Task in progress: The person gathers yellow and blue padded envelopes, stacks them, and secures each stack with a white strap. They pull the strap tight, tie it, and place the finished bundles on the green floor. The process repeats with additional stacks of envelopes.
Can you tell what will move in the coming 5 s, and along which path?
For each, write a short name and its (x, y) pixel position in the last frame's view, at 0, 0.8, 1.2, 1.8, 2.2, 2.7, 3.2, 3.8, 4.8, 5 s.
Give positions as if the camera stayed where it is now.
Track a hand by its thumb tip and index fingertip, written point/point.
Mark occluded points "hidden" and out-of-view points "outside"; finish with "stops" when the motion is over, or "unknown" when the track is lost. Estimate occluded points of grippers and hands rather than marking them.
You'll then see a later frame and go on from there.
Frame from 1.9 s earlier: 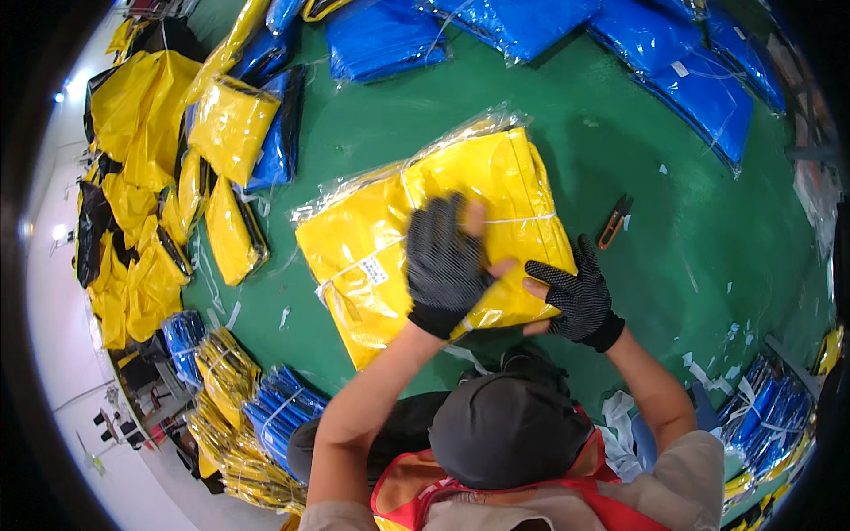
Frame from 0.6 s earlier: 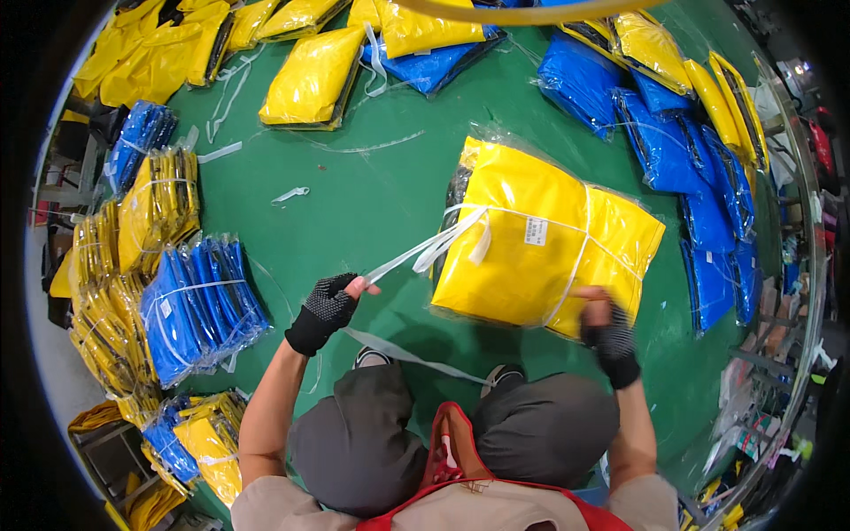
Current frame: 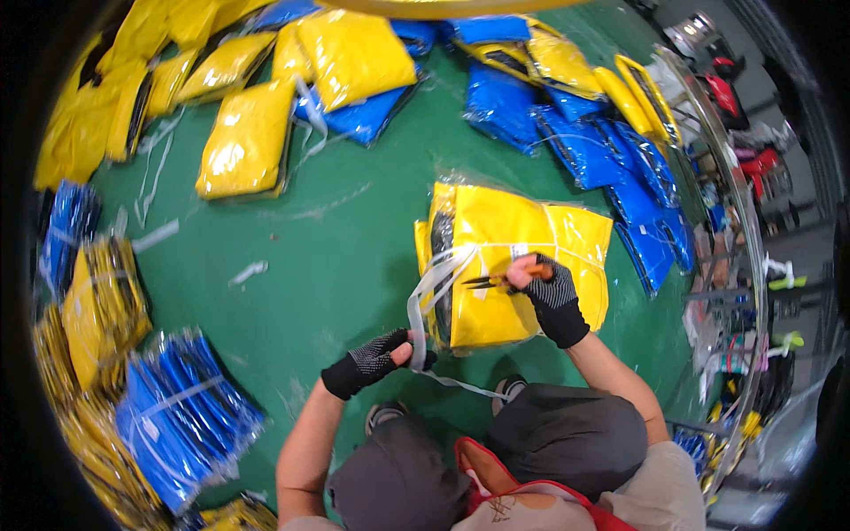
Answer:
strapped bundle of yellow envelopes: (515, 265) (515, 265) (515, 265) (503, 262) (244, 252) (593, 224) stops
orange-handled thread snips: (507, 277) (437, 339) (429, 330) (527, 327) (572, 323) (612, 319) (646, 329) (676, 338) (611, 313) (609, 311)
long white strap: (445, 380) (432, 397) (434, 395) (456, 378) (456, 378) (458, 391) (485, 346) (632, 234) (564, 290) (568, 305)
left hand: (411, 343)/(426, 344) (378, 341)/(391, 356) (398, 360)/(405, 368) (428, 257)/(418, 249) (159, 267)/(160, 252) (436, 404)/(435, 368) (477, 285)/(472, 289) outside (555, 264)/(535, 267) (564, 296)/(556, 299)
right hand: (518, 273)/(517, 272) (439, 323)/(440, 367) (437, 316)/(444, 356) (581, 258)/(561, 255) (435, 232)/(404, 233) (594, 321)/(581, 320) (514, 463)/(530, 459) (649, 332)/(642, 345) (590, 320)/(593, 317) (588, 316)/(595, 311)

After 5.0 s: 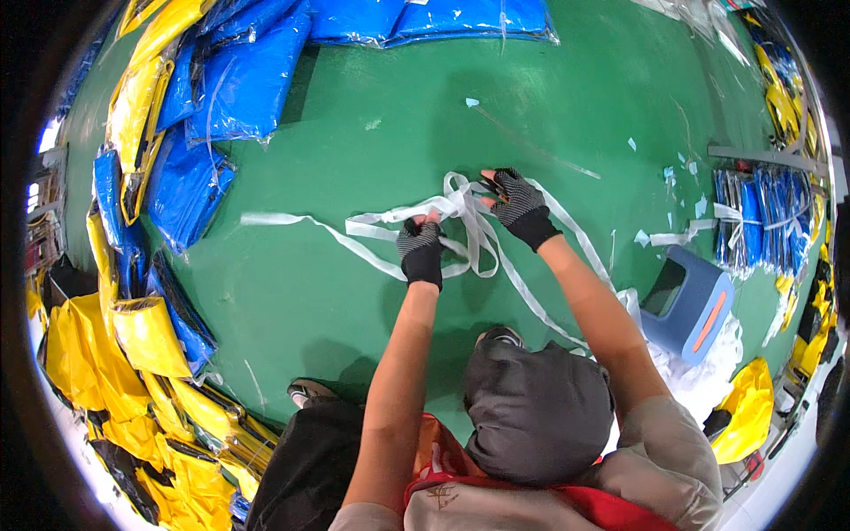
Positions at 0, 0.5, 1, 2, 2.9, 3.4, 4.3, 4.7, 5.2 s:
orange-handled thread snips: (489, 186) (469, 247) (471, 280) (478, 259) hidden hidden hidden hidden hidden
long white strap: (452, 206) (382, 302) (412, 271) (405, 275) (464, 206) (418, 352) (543, 304) (486, 245) (376, 390)
left hand: (430, 216)/(429, 224) (253, 316)/(252, 314) (373, 300)/(356, 276) (302, 296)/(281, 268) (239, 263)/(238, 264) (167, 346)/(158, 340) (417, 170)/(420, 161) (240, 34)/(241, 22) (76, 247)/(73, 238)
right hand: (483, 197)/(488, 176) (457, 272)/(461, 252) (460, 292)/(464, 284) (477, 294)/(485, 251) (716, 175)/(711, 167) (752, 184)/(755, 182) (743, 501)/(748, 500) (651, 415)/(672, 401) (575, 424)/(576, 406)

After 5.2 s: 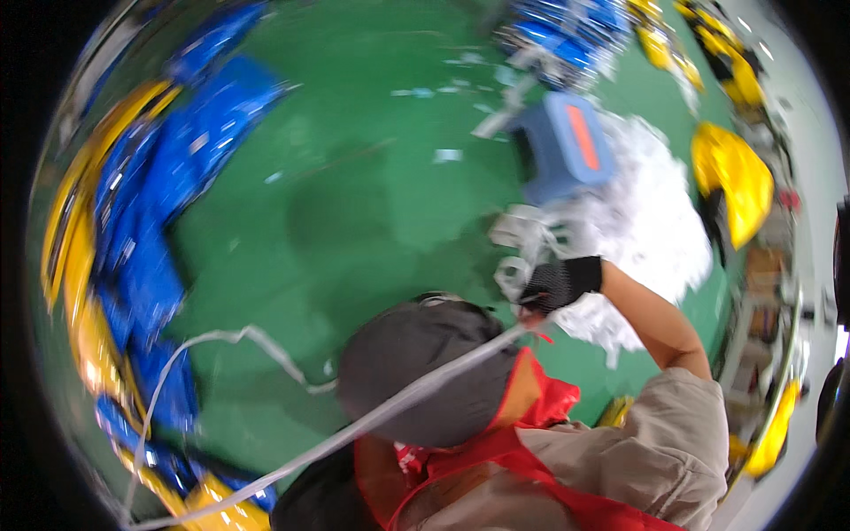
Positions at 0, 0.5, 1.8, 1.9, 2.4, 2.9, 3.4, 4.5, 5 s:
orange-handled thread snips: hidden hidden hidden hidden (423, 15) (365, 14) (278, 121) (286, 122) (286, 122)
long white strap: (379, 414) (299, 373) (219, 350) (229, 301) (327, 318) (320, 296) (283, 210) stops
blue padded envelope: (152, 274) (152, 274) (152, 274) (152, 274) (152, 274) (152, 274) (150, 286) (245, 322) (242, 317)
right hand: (531, 314)/(522, 300) (431, 57)/(433, 51) outside outside (426, 33)/(413, 26) (365, 29)/(349, 24) (279, 135)/(254, 126) (297, 346)/(270, 314) (303, 320)/(288, 313)

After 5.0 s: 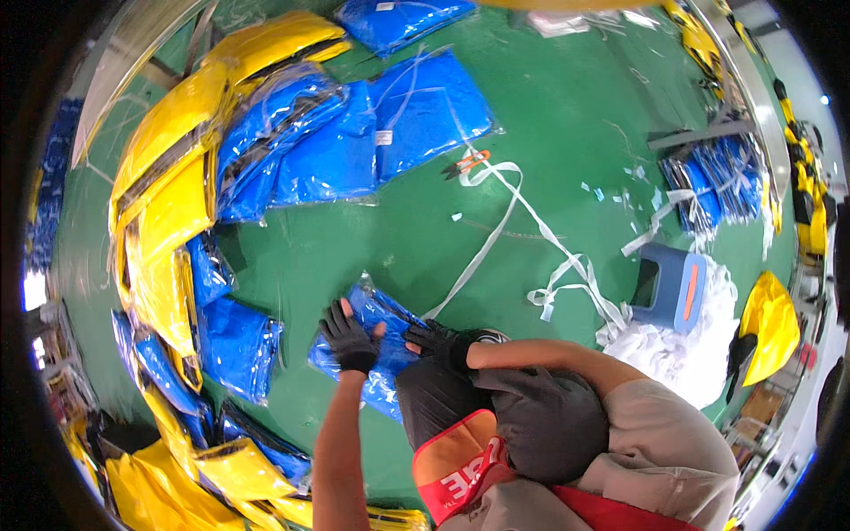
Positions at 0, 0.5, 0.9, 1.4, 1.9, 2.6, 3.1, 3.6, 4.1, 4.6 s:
orange-handled thread snips: (466, 163) (466, 163) (488, 179) (526, 159) stops
blue padded envelope: (372, 345) (389, 350) (399, 339) (399, 339) (399, 339) hidden hidden hidden hidden hidden
blue padded envelope: (325, 159) (325, 159) (326, 158) (436, 278) (310, 331) (369, 345) (341, 349) stops
blue padded envelope: (428, 113) (428, 113) (428, 113) (428, 113) (428, 113) (428, 113) (433, 111) (564, 120) (409, 202) (450, 186)
blue padded envelope: (276, 119) (276, 119) (276, 119) (276, 119) (276, 119) (276, 119) (319, 100) (390, 180) (411, 269) (430, 296)
left hand: (381, 326)/(341, 301) (383, 331)/(339, 312) (325, 182)/(342, 178) (382, 356)/(388, 341) (275, 375)/(282, 361) (357, 331)/(318, 316) (321, 153)/(333, 156) (380, 235)/(380, 230) (334, 231)/(366, 220) (393, 201)/(387, 201)
right hand: (420, 355)/(406, 344) (449, 204)/(443, 198) (497, 184)/(496, 175) (472, 221)/(462, 166) (365, 321)/(358, 282) (412, 355)/(437, 343) (453, 123)/(446, 131) (625, 121)/(620, 120) (451, 158)/(459, 163) (504, 156)/(485, 163)

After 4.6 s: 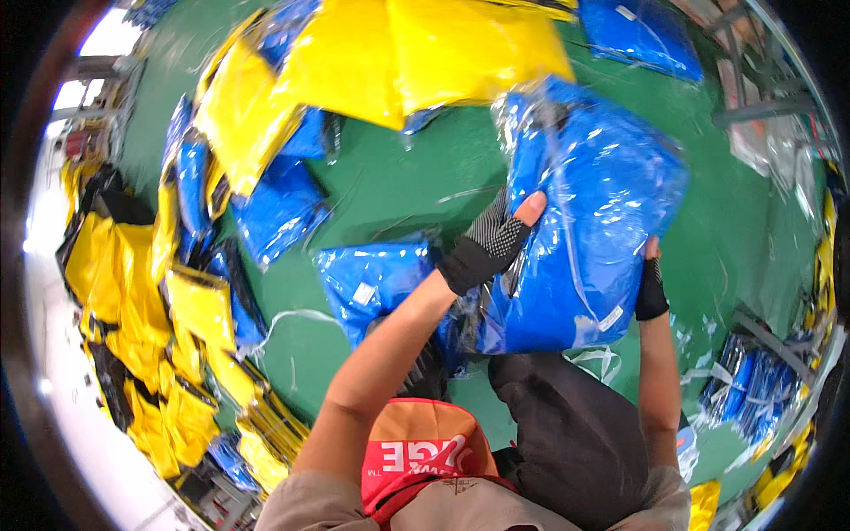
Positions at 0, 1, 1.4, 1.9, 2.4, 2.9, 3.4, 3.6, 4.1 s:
blue padded envelope: (584, 219) (396, 305) (400, 283) (389, 274) stops
yellow padded envelope: (478, 50) (478, 50) (478, 50) (484, 42) (662, 193) stops
yellow padded envelope: (343, 64) (343, 64) (343, 64) (355, 51) (559, 135) (569, 149) stops
blue padded envelope: (640, 37) (640, 37) (640, 37) (640, 37) (640, 37) (637, 23) (516, 176) (413, 94) (413, 100)
blue padded envelope: hidden hidden hidden hidden (406, 79) (418, 69) (400, 97) (327, 89) (361, 220)
left hand: (527, 196)/(518, 185) (378, 271)/(349, 236) (389, 270)/(360, 238) (342, 137)/(340, 132) (508, 224)/(511, 229) (398, 103)/(401, 118) (460, 155)/(477, 156) (355, 119)/(388, 117) (346, 94)/(361, 99)
right hand: (647, 231)/(623, 218) (413, 323)/(441, 282) (417, 320)/(439, 281) (531, 82)/(522, 80) (670, 92)/(661, 96) (638, 44)/(641, 26) (551, 45)/outside (449, 59)/(475, 56) (484, 71)/(480, 93)

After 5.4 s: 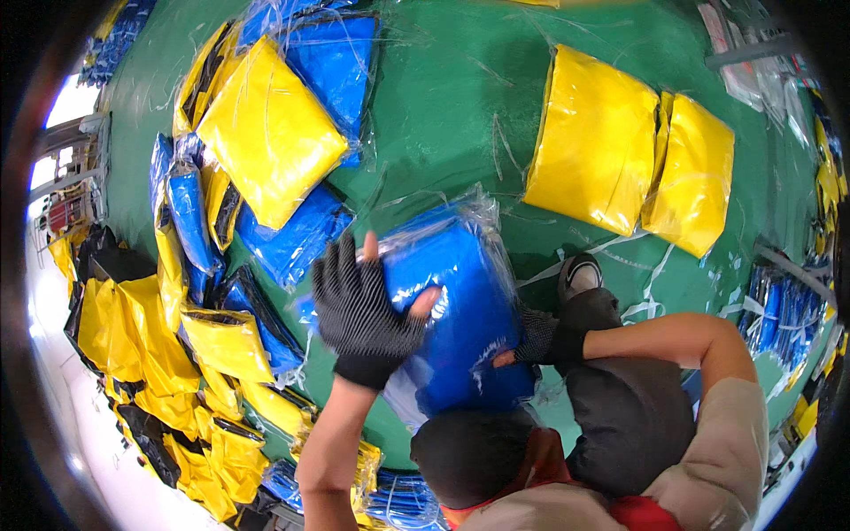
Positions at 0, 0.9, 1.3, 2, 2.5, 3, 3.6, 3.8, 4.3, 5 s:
blue padded envelope: (445, 308) (429, 267) (438, 269) (447, 278) hidden hidden hidden hidden hidden hidden
blue padded envelope: (332, 73) (332, 73) (332, 73) outside (604, 40) (443, 343) (257, 306) (404, 345) (459, 312) (437, 269)
blue padded envelope: (295, 236) (295, 236) (295, 236) (296, 233) (239, 269) (324, 269) (546, 269) (546, 269) hidden hidden
left hand: (418, 300)/(359, 250) (437, 253)/(396, 225) (444, 240)/(410, 218) (269, 243)/(295, 240) (294, 382)/(274, 353) (371, 364)/(382, 340) (267, 368)/(289, 340) (337, 382)/(356, 365) (388, 324)/(347, 253) (457, 274)/(411, 230)
right hand: (497, 364)/(486, 308) (451, 216)/(491, 202) (458, 193)/(487, 182) outside (549, 80)/(543, 102) (510, 260)/(535, 256) (344, 423)/(436, 238) (475, 345)/(517, 267) (504, 297)/(528, 250) (465, 353)/(487, 295)

